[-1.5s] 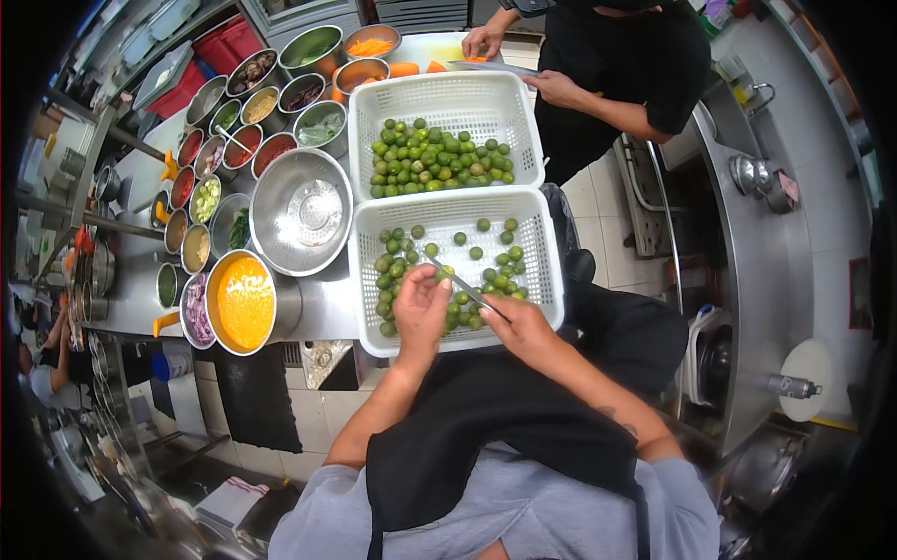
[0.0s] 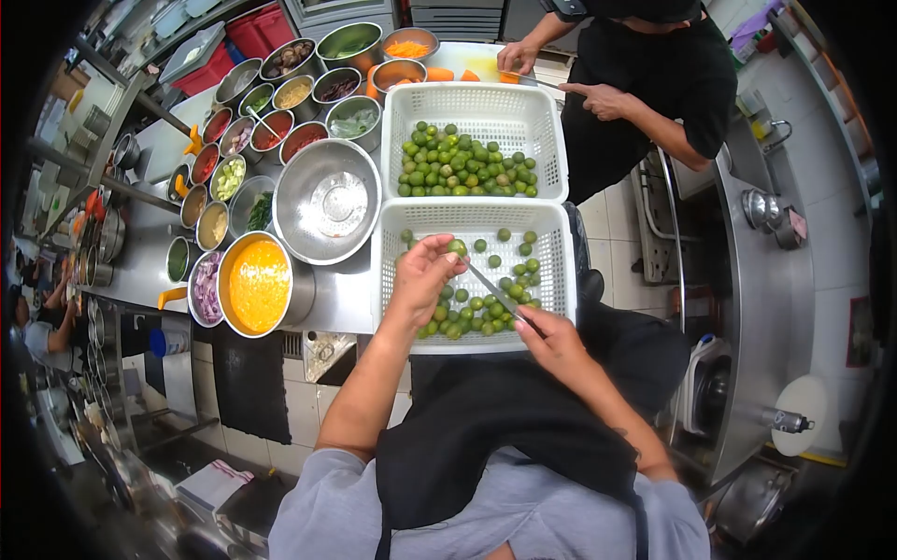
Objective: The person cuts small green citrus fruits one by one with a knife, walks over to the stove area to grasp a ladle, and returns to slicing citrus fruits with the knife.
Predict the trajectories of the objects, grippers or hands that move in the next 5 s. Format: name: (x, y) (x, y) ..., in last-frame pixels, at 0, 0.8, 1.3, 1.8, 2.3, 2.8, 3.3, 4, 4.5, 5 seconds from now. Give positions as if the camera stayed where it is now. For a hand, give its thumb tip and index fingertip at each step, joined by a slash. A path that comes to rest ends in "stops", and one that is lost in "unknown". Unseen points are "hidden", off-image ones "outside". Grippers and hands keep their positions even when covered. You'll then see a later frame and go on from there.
small kitchen knife: (495, 291) (495, 293) (487, 283) (495, 285) (544, 297) (523, 295) (520, 300) (510, 295) stops
small green lime: (457, 249) (455, 253) (460, 254) (470, 267) hidden hidden hidden hidden hidden hidden
small green lime: hidden hidden hidden hidden hidden (486, 251) (482, 256) (478, 259) (478, 268) (488, 275)
left hand: (454, 256)/(453, 239) (455, 260)/(449, 243) (464, 269)/(455, 252) (468, 273)/(465, 263) (466, 261)/(465, 248) (485, 258)/(487, 244) (480, 266)/(476, 251) (477, 266)/(474, 253) (478, 274)/(473, 263) (484, 280)/(479, 268)
right hand: (517, 328)/(517, 311) (514, 327)/(510, 315) (504, 317)/(502, 303) (510, 316)/(510, 301) (549, 321)/(546, 312) (537, 327)/(537, 312) (535, 333)/(534, 318) (531, 334)/(528, 319) stops

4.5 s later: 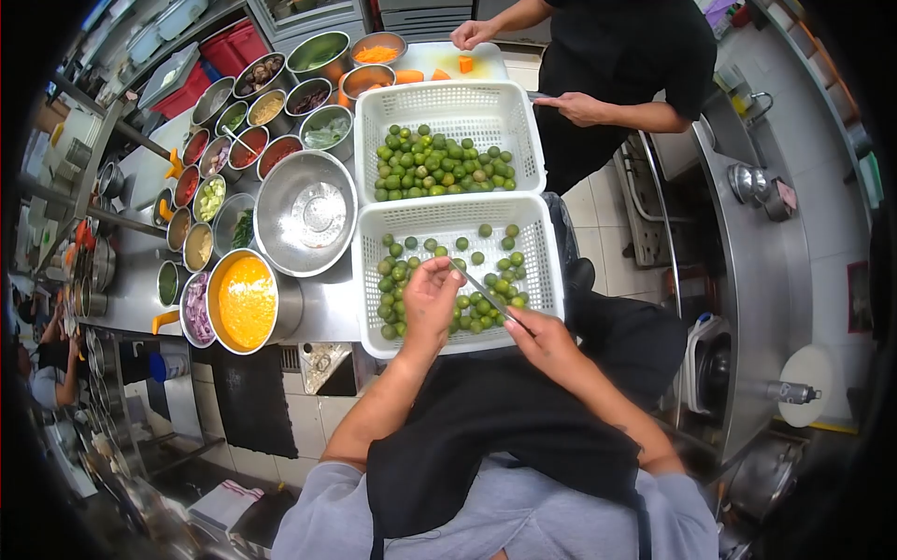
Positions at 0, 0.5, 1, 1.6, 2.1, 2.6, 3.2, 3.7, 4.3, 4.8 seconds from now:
small kitchen knife: (485, 293) (490, 290) (496, 292) (540, 295) (518, 289) (504, 288) (506, 293) (498, 296) (490, 291) (489, 283)
left hand: (458, 273)/(452, 262) (464, 278)/(458, 266) (450, 258)/(444, 247) (476, 265)/(483, 255) (475, 250)/(477, 238) (467, 256)/(463, 243) (473, 262)/(467, 248) (470, 271)/(462, 258) (464, 273)/(457, 262) (469, 273)/(465, 263)
right hand: (509, 328)/(506, 312) (513, 326)/(510, 309) (517, 329)/(515, 313) (551, 325)/(550, 313) (536, 324)/(535, 309) (523, 324)/(520, 310) (524, 326)/(520, 312) (516, 327)/(512, 312) (506, 320)/(502, 304) (507, 314)/(503, 296)

